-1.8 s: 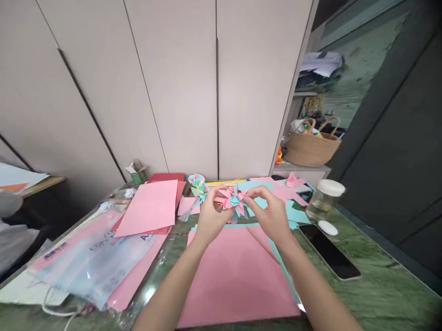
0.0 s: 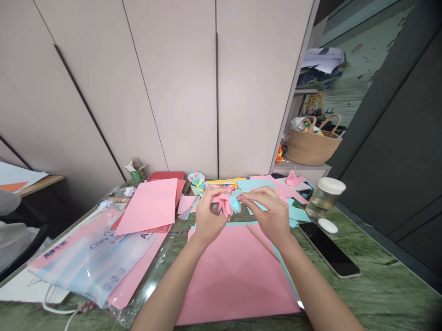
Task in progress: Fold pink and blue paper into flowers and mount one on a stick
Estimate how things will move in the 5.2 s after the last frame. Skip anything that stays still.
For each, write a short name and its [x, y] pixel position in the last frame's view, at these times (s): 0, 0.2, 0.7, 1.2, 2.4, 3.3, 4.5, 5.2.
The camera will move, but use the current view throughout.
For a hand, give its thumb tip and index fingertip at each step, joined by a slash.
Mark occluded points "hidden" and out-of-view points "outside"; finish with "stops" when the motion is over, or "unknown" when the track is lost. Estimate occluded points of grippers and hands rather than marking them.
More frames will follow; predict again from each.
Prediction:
left hand: [229, 206]/[227, 193] [230, 205]/[225, 193] [229, 206]/[224, 195] [232, 205]/[225, 196] [239, 207]/[225, 197] [231, 209]/[229, 201] [237, 210]/[227, 205] [240, 209]/[226, 206]
right hand: [244, 200]/[240, 197] [245, 198]/[240, 196] [247, 200]/[240, 199] [250, 198]/[241, 197] [249, 200]/[242, 201] [248, 199]/[243, 198] [250, 202]/[242, 203] [252, 204]/[241, 205]

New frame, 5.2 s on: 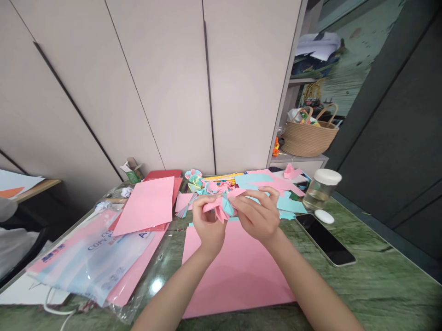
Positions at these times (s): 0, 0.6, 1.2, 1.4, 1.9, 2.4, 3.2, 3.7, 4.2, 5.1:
pink and blue paper flower: [223, 205] [215, 203] [227, 203] [228, 208] [226, 215] [224, 216] [233, 201] [228, 203] [228, 211] [225, 223]
left hand: [230, 206]/[216, 203] [223, 204]/[208, 205] [228, 208]/[224, 196] [228, 211]/[226, 199] [224, 214]/[227, 204] [222, 217]/[230, 201] [225, 211]/[232, 207] [225, 205]/[226, 207] [223, 209]/[231, 200] [219, 216]/[222, 219]
right hand: [242, 201]/[231, 202] [232, 208]/[223, 202] [238, 201]/[233, 197] [236, 205]/[232, 205] [233, 212]/[229, 208] [229, 212]/[231, 214] [244, 202]/[241, 203] [237, 206]/[233, 205] [234, 207]/[232, 210] [229, 215]/[224, 216]

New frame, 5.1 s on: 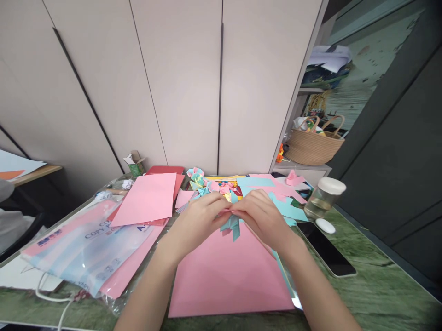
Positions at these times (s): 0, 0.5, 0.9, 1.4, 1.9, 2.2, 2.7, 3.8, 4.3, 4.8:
pink and blue paper flower: [232, 219] [233, 197] [235, 197] [236, 201] [236, 201] [235, 200] [232, 201] [231, 201] [230, 201] [236, 201]
left hand: [226, 212]/[229, 215] [224, 194]/[228, 193] [230, 198]/[233, 197] [232, 200]/[233, 201] [230, 201]/[231, 205] [231, 200]/[232, 202] [227, 199]/[230, 190] [228, 203]/[231, 198] [227, 202]/[227, 198] [234, 200]/[233, 189]
right hand: [237, 211]/[231, 212] [236, 211]/[237, 188] [244, 205]/[240, 194] [242, 210]/[242, 195] [241, 206]/[239, 192] [240, 208]/[238, 192] [238, 210]/[232, 193] [236, 209]/[234, 199] [235, 211]/[232, 201] [243, 206]/[239, 194]

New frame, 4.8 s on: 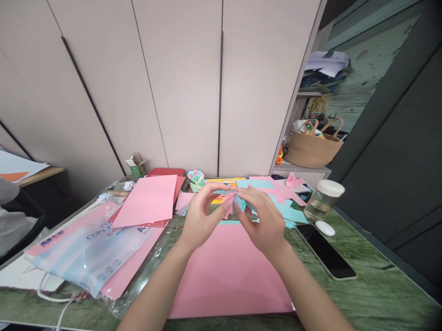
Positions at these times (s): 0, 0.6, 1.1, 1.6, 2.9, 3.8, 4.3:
pink and blue paper flower: [234, 202] [240, 199] [240, 202] [235, 211] [236, 213] [235, 213] [235, 217]
left hand: [232, 201]/[231, 190] [238, 208]/[235, 186] [239, 211]/[237, 189] [237, 203]/[237, 198] [236, 209]/[234, 206] [232, 210]/[232, 208] [230, 214]/[228, 214]
right hand: [241, 207]/[237, 195] [250, 195]/[241, 185] [249, 194]/[248, 192] [240, 200]/[236, 197] [247, 209]/[245, 210] [243, 211]/[240, 209] [241, 212]/[244, 213]

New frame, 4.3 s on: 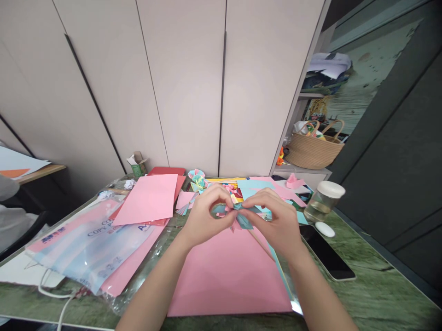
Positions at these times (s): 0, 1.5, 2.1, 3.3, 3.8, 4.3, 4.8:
pink and blue paper flower: [237, 216] [235, 219] [235, 220] [215, 287] [244, 212] [244, 222] [238, 210]
right hand: [242, 211]/[245, 211] [240, 213]/[239, 214] [239, 211]/[239, 213] [201, 272]/[200, 267] [241, 199]/[244, 203] [244, 210]/[246, 213] [248, 205]/[244, 203]

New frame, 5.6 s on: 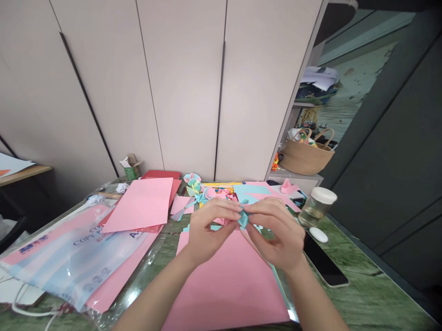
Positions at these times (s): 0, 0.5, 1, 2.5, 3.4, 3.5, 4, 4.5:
pink and blue paper flower: [242, 218] [242, 220] [242, 220] [240, 227] [238, 220] stops
left hand: [238, 221]/[241, 221] [241, 222]/[238, 221] [238, 221]/[237, 221] [239, 220]/[231, 222] [230, 213]/[234, 220] [229, 212]/[234, 221] [228, 210]/[234, 218] [231, 211]/[234, 214]
right hand: [251, 223]/[248, 224] [248, 223]/[249, 228] [249, 222]/[248, 229] [244, 216]/[246, 220] [245, 212]/[242, 216] stops

